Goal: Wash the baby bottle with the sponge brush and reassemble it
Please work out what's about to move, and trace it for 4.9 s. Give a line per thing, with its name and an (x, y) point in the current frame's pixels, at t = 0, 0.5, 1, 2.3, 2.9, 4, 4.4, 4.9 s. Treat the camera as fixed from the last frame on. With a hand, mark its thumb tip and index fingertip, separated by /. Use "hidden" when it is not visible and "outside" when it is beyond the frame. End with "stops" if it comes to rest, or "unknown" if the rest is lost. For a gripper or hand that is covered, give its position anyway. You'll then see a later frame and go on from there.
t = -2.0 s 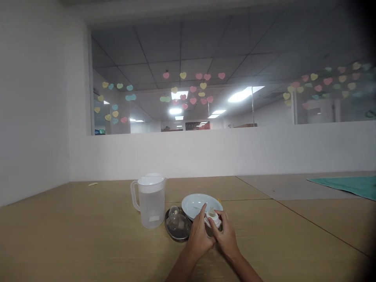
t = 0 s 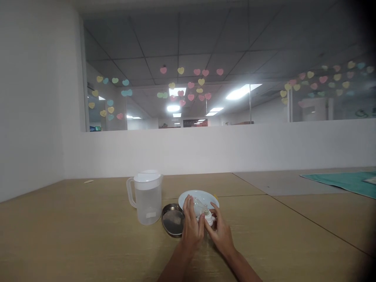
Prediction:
left hand: (199, 214)/(192, 197) (204, 216)/(201, 200) (206, 217)/(199, 198) (203, 216)/(200, 201) stops
right hand: (206, 217)/(210, 203) (205, 219)/(210, 200) (205, 219)/(207, 202) (205, 217)/(207, 203) (206, 218)/(208, 203) (206, 218)/(209, 201) (206, 218)/(207, 202) (206, 217)/(205, 208)

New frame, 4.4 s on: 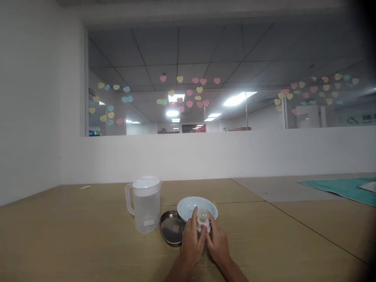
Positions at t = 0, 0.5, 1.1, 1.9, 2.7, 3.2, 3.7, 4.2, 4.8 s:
clear dome bottle cap: (203, 216) (203, 215) (205, 214) (198, 213) (196, 214) (185, 206) (186, 208) (191, 214) (193, 212)
left hand: (203, 225)/(197, 208) (203, 225)/(196, 208) (204, 225)/(199, 208) (197, 223)/(191, 207) (193, 223)/(188, 208) (184, 212)/(183, 200) (185, 214)/(187, 203) (185, 216)/(190, 205) (188, 215)/(193, 208)
right hand: (205, 226)/(206, 209) (205, 225)/(204, 215) (206, 222)/(206, 219) (205, 225)/(203, 218) stops

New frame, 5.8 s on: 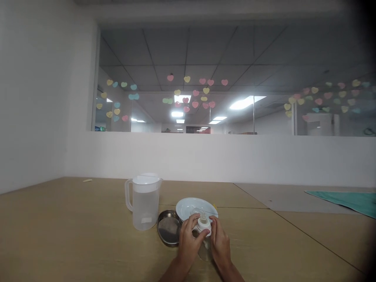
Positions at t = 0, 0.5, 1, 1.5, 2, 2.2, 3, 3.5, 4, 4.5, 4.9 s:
left hand: (205, 229)/(200, 216) (204, 228)/(199, 229) (206, 233)/(200, 226) (208, 232)/(200, 231) (210, 233)/(205, 225) (208, 234)/(205, 223) (207, 233)/(200, 218) (206, 231)/(204, 220) (199, 236)/(196, 229) unknown

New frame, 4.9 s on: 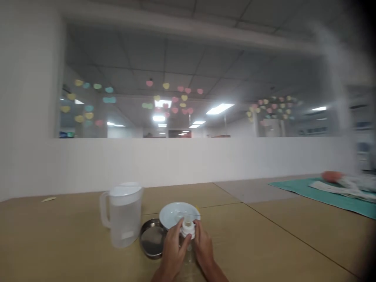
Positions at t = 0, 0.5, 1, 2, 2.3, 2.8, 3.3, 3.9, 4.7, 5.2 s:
clear baby bottle with white handles: (189, 248) (188, 246) (190, 247) (188, 248) (187, 247) (186, 248) (187, 246) (190, 244) (180, 223) (180, 223)
white bottle collar ring: (188, 227) (188, 224) (187, 227) (187, 226) (188, 224) (181, 218) (169, 210) (165, 194) (175, 203) (179, 196)
silicone nipple with straw: (188, 221) (188, 217) (187, 220) (188, 220) (188, 217) (183, 212) (170, 202) (165, 188) (179, 201) (183, 195)
left hand: (189, 233)/(184, 218) (189, 231)/(185, 216) (190, 231)/(184, 222) (187, 233)/(183, 216) (189, 232)/(181, 213) (184, 224)/(176, 212) (174, 211)/(164, 208) (171, 195)/(161, 193) (177, 210)/(174, 198) (182, 199)/(180, 190)
right hand: (197, 224)/(191, 222) (195, 222)/(190, 220) (195, 224)/(191, 221) (195, 223)/(190, 222) (195, 223)/(191, 221) (193, 222)/(190, 223) (193, 222)/(189, 226) (194, 222)/(189, 225) (178, 195)/(179, 194) (180, 191)/(180, 197)

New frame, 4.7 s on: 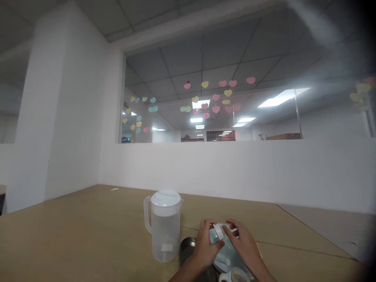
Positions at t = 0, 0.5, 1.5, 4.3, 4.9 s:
white bottle collar ring: (219, 231) (227, 227) (223, 255) hidden (220, 249)
silicone nipple with straw: (225, 230) (231, 224) (238, 261) (232, 259) (232, 259)
left hand: (222, 243)/(218, 225) (229, 232)/(226, 216) (227, 265)/(227, 250) unknown
right hand: (224, 223)/(225, 220) (225, 219)/(225, 226) (244, 251)/(242, 254) (259, 258)/(258, 256) (277, 273)/(273, 265)

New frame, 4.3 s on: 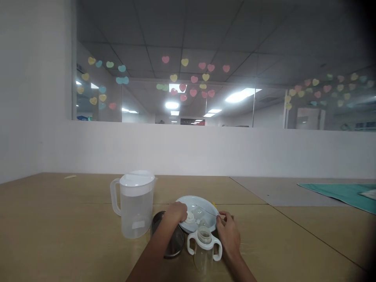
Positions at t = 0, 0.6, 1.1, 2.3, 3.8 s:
translucent pitcher with white lid: (136, 204) (136, 204) (136, 204) (148, 195) (165, 198)
right hand: (220, 215)/(219, 214) (230, 222)/(228, 218) (222, 225)/(218, 224) stops

